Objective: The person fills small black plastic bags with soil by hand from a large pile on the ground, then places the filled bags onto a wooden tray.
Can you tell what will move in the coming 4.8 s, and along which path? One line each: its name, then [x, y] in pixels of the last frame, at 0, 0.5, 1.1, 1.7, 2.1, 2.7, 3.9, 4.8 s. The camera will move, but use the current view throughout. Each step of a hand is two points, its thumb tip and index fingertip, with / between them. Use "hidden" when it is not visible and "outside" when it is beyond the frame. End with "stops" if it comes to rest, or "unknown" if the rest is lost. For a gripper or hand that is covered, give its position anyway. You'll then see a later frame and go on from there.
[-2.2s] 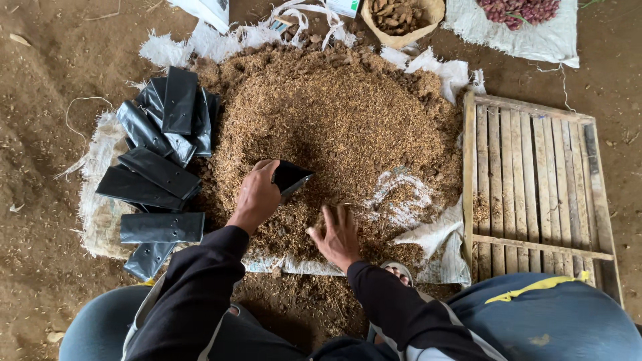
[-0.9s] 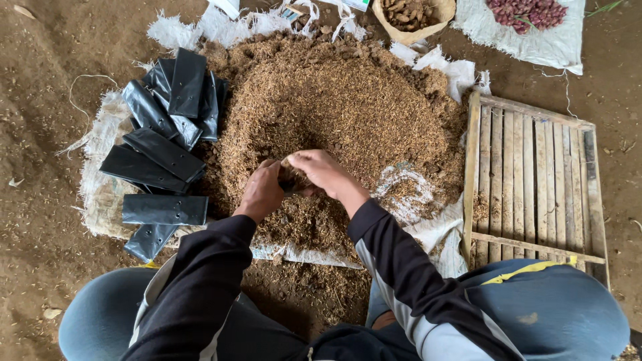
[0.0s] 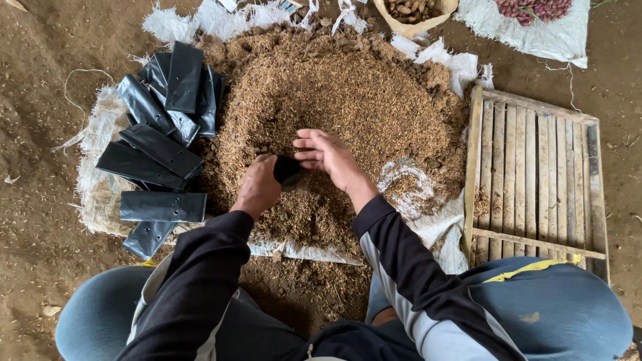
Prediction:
small black plastic bag: [288, 171] [285, 171] [289, 171] [315, 181] [307, 183] [318, 183] [342, 191] [339, 187]
left hand: [272, 184]/[280, 163] [264, 180]/[272, 163] [269, 183]/[277, 164] [297, 183]/[310, 167] [295, 187]/[307, 170] [301, 189]/[312, 168] [325, 188]/[336, 177] [322, 182]/[331, 176]
right hand: [314, 130]/[300, 132] [308, 226]/[305, 204] [332, 219]/[330, 209] [333, 139]/[330, 137] [303, 176]/[308, 177] [328, 166]/[330, 171] [366, 133]/[355, 149] [359, 184]/[353, 191]

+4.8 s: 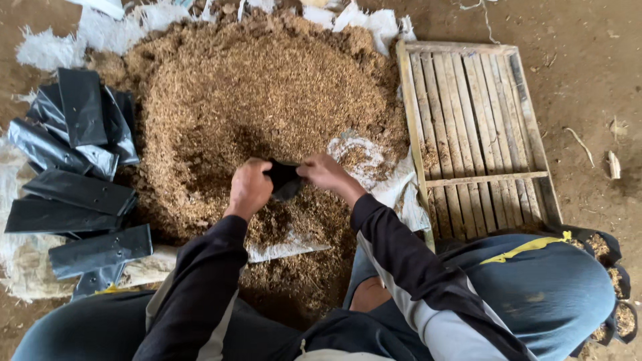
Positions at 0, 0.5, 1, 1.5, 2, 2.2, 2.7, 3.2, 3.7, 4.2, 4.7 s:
small black plastic bag: [285, 179] [278, 176] [278, 169] [278, 170] [278, 171] [279, 171] [270, 165] [268, 164] [267, 166] [276, 166] [274, 167]
left hand: [266, 179]/[275, 170] [258, 179]/[261, 166] [261, 170]/[265, 155] [261, 169]/[260, 158] [258, 176]/[261, 158] [259, 176]/[262, 159] [256, 173]/[258, 159] [256, 173]/[258, 155] [253, 174]/[257, 155] stops
right hand: [302, 171]/[300, 179] [302, 238]/[316, 197] [263, 237]/[254, 201] [283, 223]/[277, 211] [321, 172]/[322, 175] [317, 134]/[317, 136] [277, 118]/[280, 112] [275, 129]/[270, 130] [268, 140]/[264, 119] [307, 95]/[319, 62] [283, 141]/[292, 123]

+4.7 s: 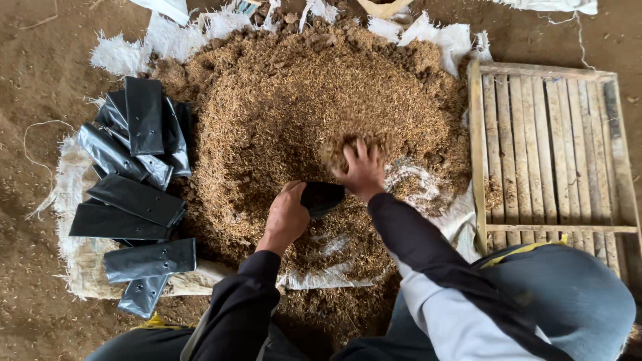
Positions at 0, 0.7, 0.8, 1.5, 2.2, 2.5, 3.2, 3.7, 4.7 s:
small black plastic bag: [322, 198] [321, 200] [322, 200] [317, 198] [311, 203] [313, 200] [315, 201] [313, 202] [308, 203]
left hand: [297, 208]/[305, 184] [301, 210]/[306, 189] [301, 211]/[306, 189] [298, 211]/[303, 189] [287, 209]/[291, 185] [290, 209]/[293, 185] [293, 210]/[297, 188] [308, 205]/[304, 197] [305, 202]/[291, 191]
right hand: [333, 168]/[344, 149] [349, 175]/[356, 168] [340, 165]/[347, 157] [318, 174]/[307, 166] [330, 232]/[344, 205] [325, 244]/[324, 228] [355, 191]/[354, 193] [317, 172]/[314, 171] [315, 202]/[325, 193]

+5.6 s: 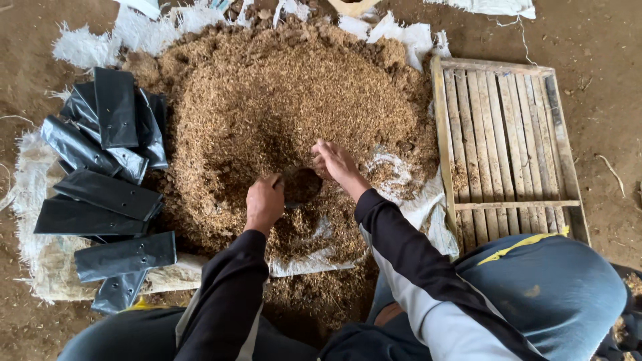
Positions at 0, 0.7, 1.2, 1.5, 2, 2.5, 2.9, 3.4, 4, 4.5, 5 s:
left hand: [283, 185]/[283, 178] [282, 188]/[284, 178] [290, 193]/[277, 179] [293, 196]/[279, 179] [287, 196]/[281, 183] [293, 190]/[277, 178] [294, 189]/[284, 174] [286, 180]/[283, 174] [296, 201]/[281, 183] [283, 188]/[276, 191] [280, 188]/[273, 181]
right hand: [316, 140]/[312, 147] [303, 172]/[298, 154] [329, 216]/[327, 204] [330, 168]/[333, 167] [292, 175]/[291, 181] [296, 187]/[305, 174] [303, 187]/[300, 170] [297, 179]/[300, 172] [301, 187]/[304, 173] [311, 183]/[315, 190] [313, 186]/[316, 190]

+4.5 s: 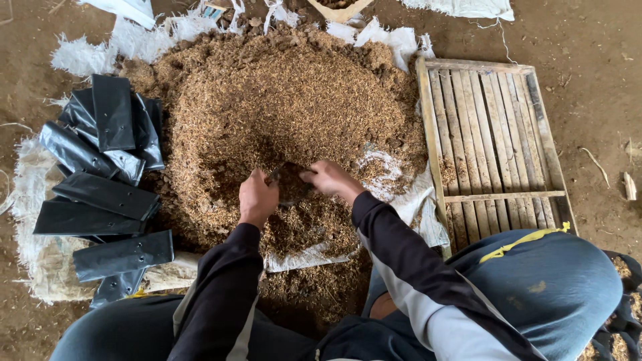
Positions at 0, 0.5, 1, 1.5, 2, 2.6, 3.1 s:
right hand: [304, 177]/[308, 185] [306, 180]/[309, 185] [307, 174]/[310, 185] [305, 176]/[311, 182] [310, 170]/[313, 179] [312, 175]/[316, 183] [326, 207]/[336, 192]

